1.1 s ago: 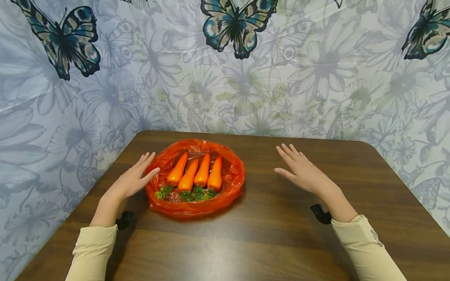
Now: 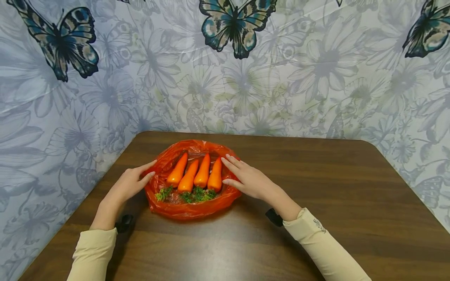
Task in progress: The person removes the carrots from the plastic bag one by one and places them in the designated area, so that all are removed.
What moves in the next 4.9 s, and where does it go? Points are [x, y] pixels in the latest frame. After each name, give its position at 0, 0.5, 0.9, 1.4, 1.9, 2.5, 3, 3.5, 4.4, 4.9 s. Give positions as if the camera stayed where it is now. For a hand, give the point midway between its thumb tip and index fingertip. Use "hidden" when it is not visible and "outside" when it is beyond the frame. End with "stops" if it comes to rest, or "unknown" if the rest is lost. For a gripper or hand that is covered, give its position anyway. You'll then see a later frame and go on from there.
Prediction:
right hand: [223, 171] [212, 179] [208, 181] [210, 187] [209, 187] [209, 185] [209, 186] [208, 188] [208, 183] [212, 180]

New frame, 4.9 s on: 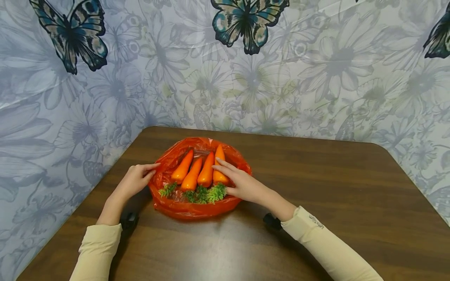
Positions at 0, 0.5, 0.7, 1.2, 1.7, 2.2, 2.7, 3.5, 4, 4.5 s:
orange carrot with green top: [220, 171] [240, 163] [252, 162] [280, 166] [312, 172] [333, 176] [329, 178] [328, 180] [316, 177] [316, 177]
right hand: [219, 179] [241, 172] [252, 171] [281, 174] [313, 179] [332, 183] [330, 187] [329, 189] [330, 186] [318, 173]

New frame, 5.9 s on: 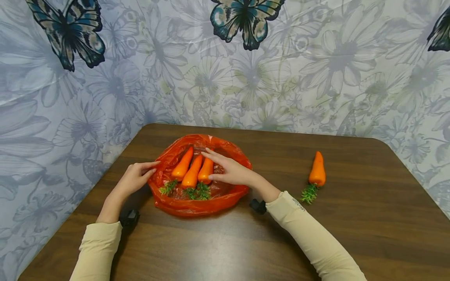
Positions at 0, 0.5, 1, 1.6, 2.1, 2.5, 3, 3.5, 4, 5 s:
right hand: [203, 166] [201, 175] [200, 177] [202, 178] [202, 178] [202, 178] [202, 177] [202, 176] [200, 178] [206, 164]

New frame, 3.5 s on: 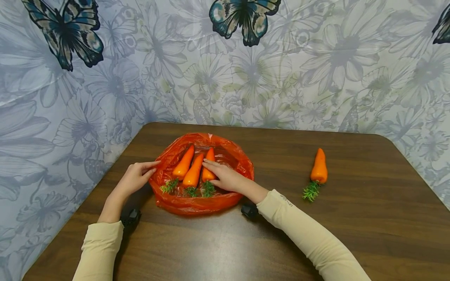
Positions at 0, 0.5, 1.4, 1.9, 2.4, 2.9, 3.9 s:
orange carrot with green top: [209, 168] [208, 169] [209, 163] [216, 156] [224, 148] [244, 143] [314, 144]
right hand: [204, 174] [202, 177] [207, 162] [212, 154] [222, 147] [245, 138] [321, 140]

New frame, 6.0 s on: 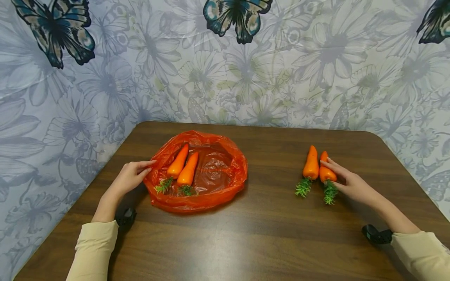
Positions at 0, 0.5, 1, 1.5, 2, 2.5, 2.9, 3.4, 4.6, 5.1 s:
orange carrot with green top: [326, 171] [317, 169] [319, 171] stops
right hand: [326, 174] [324, 176] [323, 176] [320, 173] [287, 159] [221, 154] [186, 168] [181, 180] [178, 185] [178, 186]

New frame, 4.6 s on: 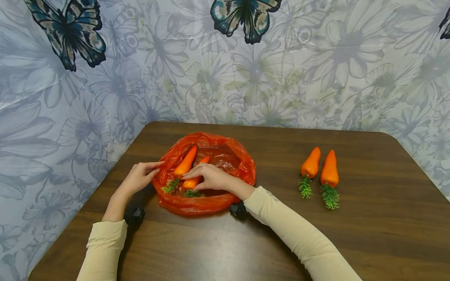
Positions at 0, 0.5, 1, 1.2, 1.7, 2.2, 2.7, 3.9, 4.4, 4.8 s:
orange carrot with green top: [194, 177] [193, 177] [194, 177] [193, 177] [193, 177] [193, 174] [194, 172] [202, 167] [213, 163] [224, 160]
right hand: [186, 185] [186, 186] [186, 186] [185, 186] [186, 182] [189, 178] [190, 174] [200, 170] [211, 166] [224, 161]

